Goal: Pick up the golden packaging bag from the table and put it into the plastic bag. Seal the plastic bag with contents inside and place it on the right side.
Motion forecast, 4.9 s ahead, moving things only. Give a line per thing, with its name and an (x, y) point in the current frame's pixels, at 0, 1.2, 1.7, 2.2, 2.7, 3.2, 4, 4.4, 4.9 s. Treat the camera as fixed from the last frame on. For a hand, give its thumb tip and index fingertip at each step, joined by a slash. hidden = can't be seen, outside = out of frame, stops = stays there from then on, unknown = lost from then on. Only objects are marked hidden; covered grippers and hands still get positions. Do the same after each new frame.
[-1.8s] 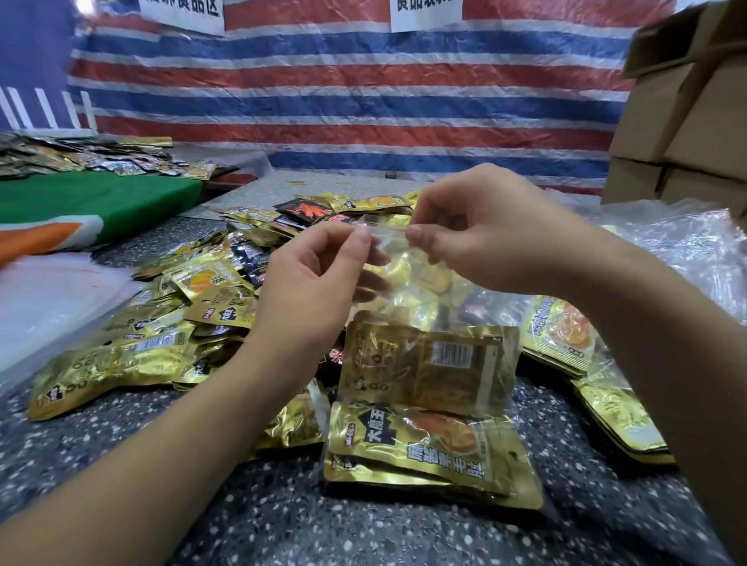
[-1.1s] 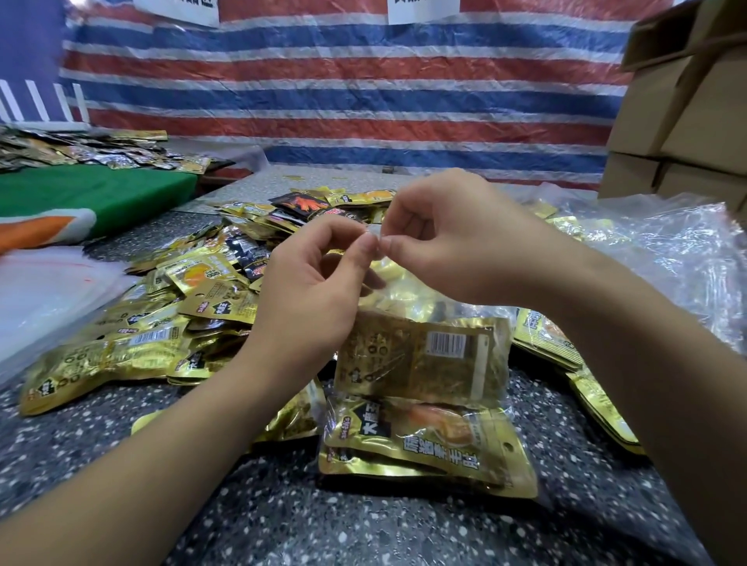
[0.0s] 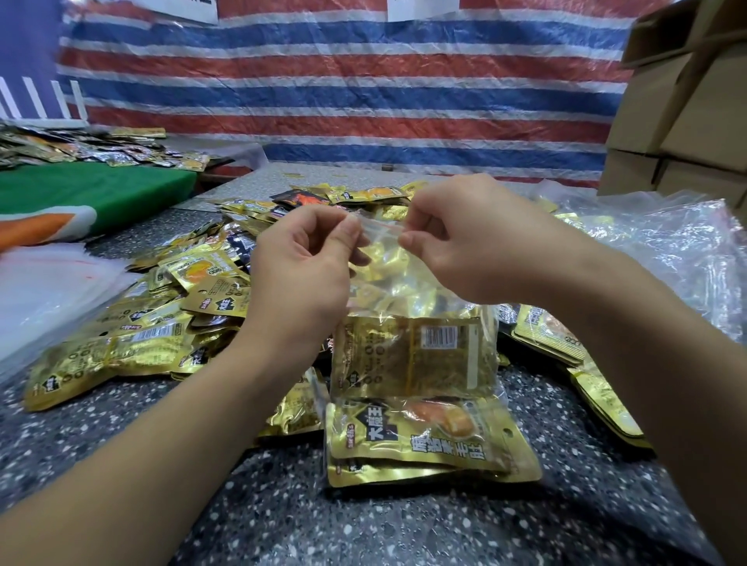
clear zip bag filled with golden packets: (418, 359) (429, 344) (435, 340) (427, 325) (435, 312) (440, 311) (470, 253) (581, 215) (585, 223)
left hand: (350, 218)/(362, 231) (313, 203)/(328, 217) (311, 205)/(326, 215) (312, 210)/(327, 219) (329, 205)/(351, 215) (326, 208)/(355, 213) (270, 188)/(313, 205) (310, 206)/(344, 223) (324, 221)/(353, 238)
right hand: (395, 233)/(412, 251) (459, 226)/(471, 241) (467, 227)/(471, 235) (466, 233)/(479, 247) (449, 238)/(467, 253) (458, 222)/(468, 243) (460, 253)/(459, 257) (606, 222)/(622, 228) (498, 231)/(513, 206)

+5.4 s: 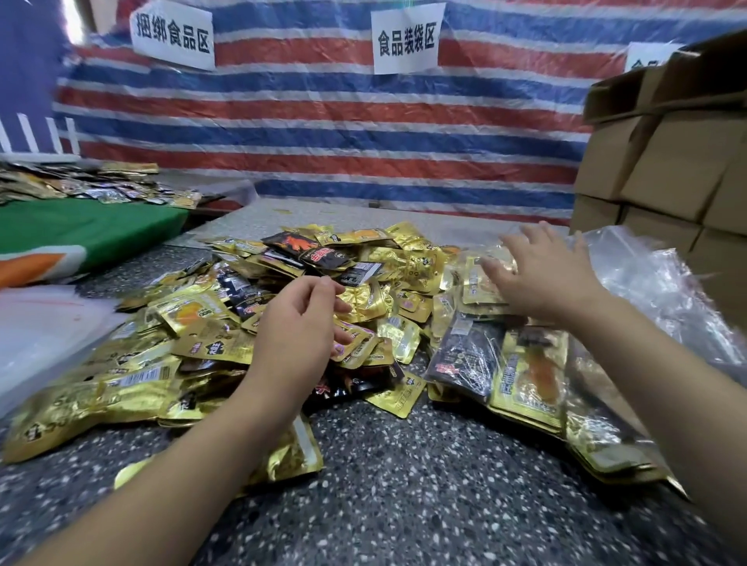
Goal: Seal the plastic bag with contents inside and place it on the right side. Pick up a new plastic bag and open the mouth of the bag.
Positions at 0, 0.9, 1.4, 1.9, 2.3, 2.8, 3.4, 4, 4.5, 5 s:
clear zip plastic bag: hidden hidden outside (189, 239) (352, 341) (431, 318) (465, 298) (511, 297) (511, 306) (502, 308)
left hand: (320, 276)/(344, 290) (102, 264)/(60, 271) (46, 321)/(44, 340) (200, 214)/(202, 213) (434, 352)/(450, 318) (462, 366)/(458, 325) (418, 314)/(422, 320) (417, 330)/(406, 355) (438, 385)/(397, 381) (401, 323)/(412, 350)
right hand: (482, 256)/(501, 234) (433, 346)/(434, 354) (423, 358)/(429, 358) (431, 340)/(429, 353) (503, 284)/(466, 326) (468, 304)/(454, 311) (489, 274)/(483, 274) (417, 334)/(410, 342) (407, 350)/(400, 361) (445, 311)/(454, 326)

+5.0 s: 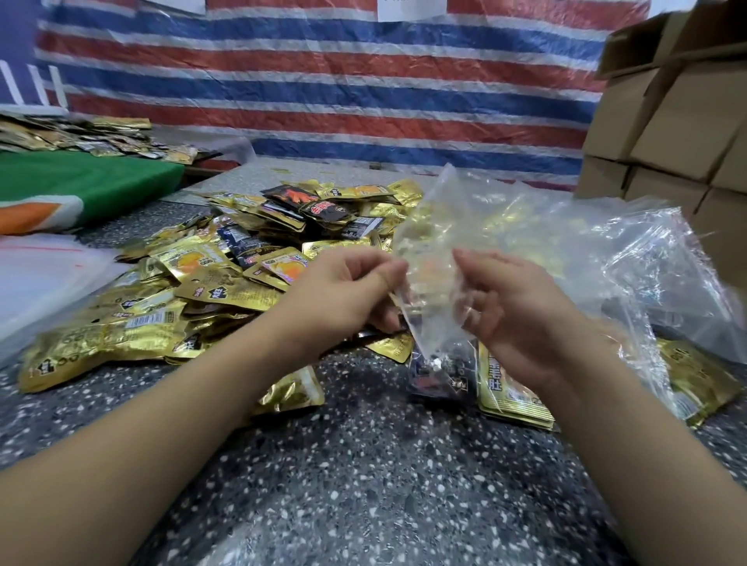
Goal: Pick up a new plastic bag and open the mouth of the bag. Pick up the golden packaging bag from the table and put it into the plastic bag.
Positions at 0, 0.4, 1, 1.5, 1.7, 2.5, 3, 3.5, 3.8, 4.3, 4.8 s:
clear zip plastic bag: (502, 251) (513, 263) (512, 273) (427, 387) (441, 387) (416, 379) (423, 387) (434, 383) (435, 373) (396, 375) (387, 371)
golden snack packet bundle with black back: (307, 204) (307, 204) (307, 204) (307, 204) (307, 204) (303, 202) (318, 183) (479, 114) (430, 163) (423, 245) (415, 250)
left hand: (402, 267)/(412, 292) (420, 287)/(449, 244) (430, 291)/(410, 310) (347, 191)/(324, 268) (384, 252)/(340, 300) (376, 266)/(347, 294) (369, 270)/(345, 300) (372, 270)/(353, 293) (372, 255)/(353, 280) (354, 228)/(345, 263) (342, 191)/(360, 241)
right hand: (445, 254)/(454, 269) (481, 262)/(494, 283) (506, 258)/(517, 269) (475, 276)/(470, 293) (445, 265)/(459, 290) (294, 236)/(292, 188) (324, 171)/(320, 170) (485, 105)/(459, 110) (439, 150)/(418, 144) (422, 246)/(404, 237) (415, 252)/(398, 248)

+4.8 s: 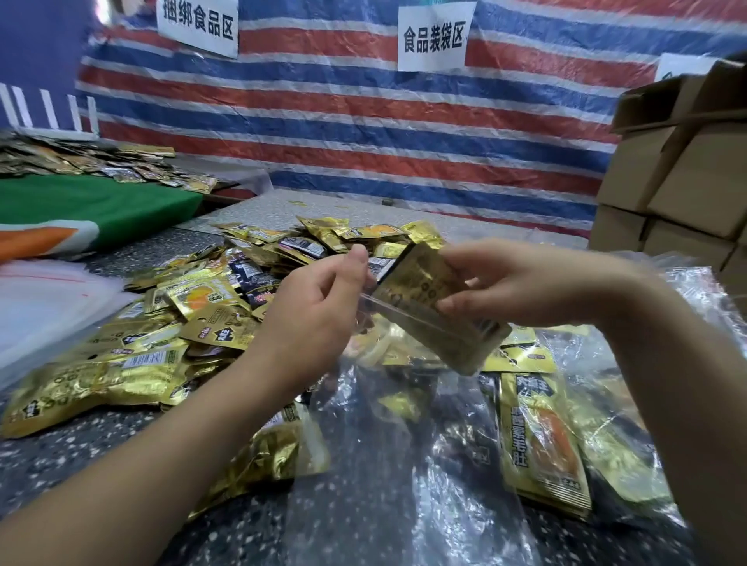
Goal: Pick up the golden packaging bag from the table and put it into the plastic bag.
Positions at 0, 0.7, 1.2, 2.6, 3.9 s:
clear zip plastic bag: (403, 443) (389, 435) (374, 426) (421, 439) (413, 435)
golden snack packet bundle with black back: (438, 307) (426, 345) (416, 348) (428, 479) (416, 474)
left hand: (365, 243)/(379, 292) (384, 293)/(401, 314) (372, 275)/(393, 302) (406, 336)/(416, 348) (406, 332)/(413, 352)
right hand: (437, 307)/(419, 302) (413, 323)/(416, 336) (437, 326)/(435, 346) (460, 236)/(456, 295) (387, 310)/(403, 309)

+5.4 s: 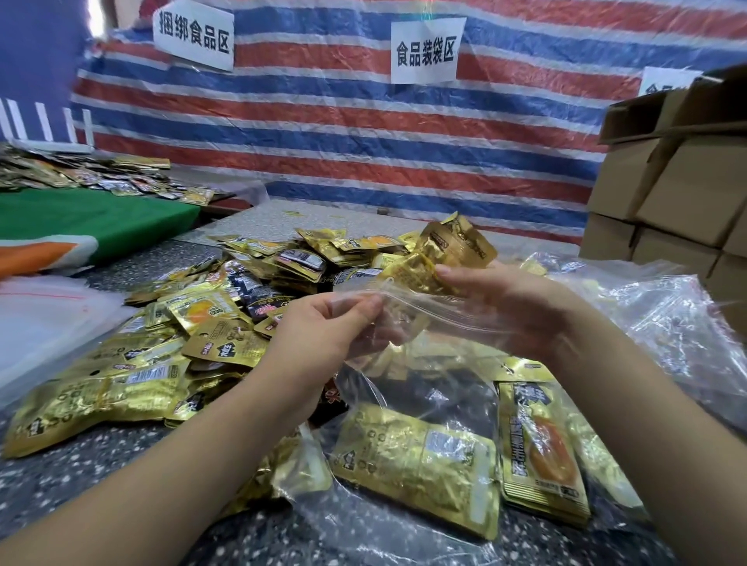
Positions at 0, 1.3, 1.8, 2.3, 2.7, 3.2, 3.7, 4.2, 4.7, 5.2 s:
clear zip plastic bag: (409, 426) (407, 434) (407, 435) (404, 420) (435, 396) (425, 418) (423, 431) (425, 437) stops
golden snack packet bundle with black back: (417, 467) (418, 473) (419, 489) (413, 465) (438, 479) (427, 489) (428, 509) (430, 515) (430, 520) (429, 523)
golden snack packet bundle: (434, 266) (452, 310) (457, 364) (420, 380) (458, 390) (430, 401) (431, 416) (436, 423) (434, 426) (432, 427)
left hand: (381, 304)/(399, 316) (390, 297)/(404, 318) (399, 296)/(420, 323) (369, 268)/(394, 296) (394, 292)/(430, 311) (372, 279)/(396, 296) (372, 279)/(387, 299) (382, 289)/(397, 301) (374, 293)/(387, 310) (383, 283)/(391, 313)
right hand: (433, 281)/(417, 286) (449, 289)/(441, 275) (431, 332)/(410, 330) (418, 303)/(429, 312) (457, 251)/(458, 263) (426, 276)/(432, 277) (399, 290)/(400, 295) (387, 296)/(395, 311) (382, 300)/(392, 314) (382, 298)/(404, 314)

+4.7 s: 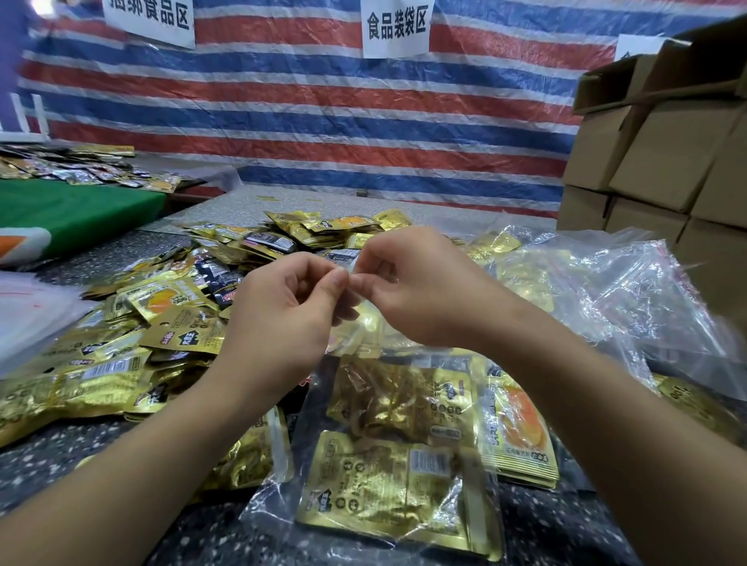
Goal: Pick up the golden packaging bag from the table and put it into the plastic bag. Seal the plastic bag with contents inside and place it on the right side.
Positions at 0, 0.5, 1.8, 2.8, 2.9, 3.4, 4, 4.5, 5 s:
clear zip plastic bag: (394, 414) (391, 414) (356, 398) (328, 383) (336, 381) (551, 224) (554, 273) (549, 268) (541, 269)
golden snack packet bundle with black back: (399, 490) (398, 493) (368, 483) (337, 480) (343, 479) (481, 254) (468, 283) (468, 270) (470, 261)
golden snack packet bundle: (402, 399) (398, 400) (362, 389) (328, 383) (336, 384) (530, 224) (534, 238) (537, 250) (532, 257)
left hand: (338, 269)/(352, 286) (345, 259)/(355, 289) (286, 225)/(302, 264) (239, 209)/(270, 238) (236, 207)/(269, 233) (273, 225)/(285, 234) (291, 243)/(302, 244) (315, 260)/(326, 266) (279, 183)/(280, 266)
right hand: (346, 276)/(357, 290) (345, 275)/(369, 289) (416, 272)/(441, 279) (381, 377)/(361, 365) (379, 371)/(367, 363) (541, 247)/(540, 250) (475, 253)/(487, 231) (463, 252)/(483, 248) (431, 285)/(447, 281)

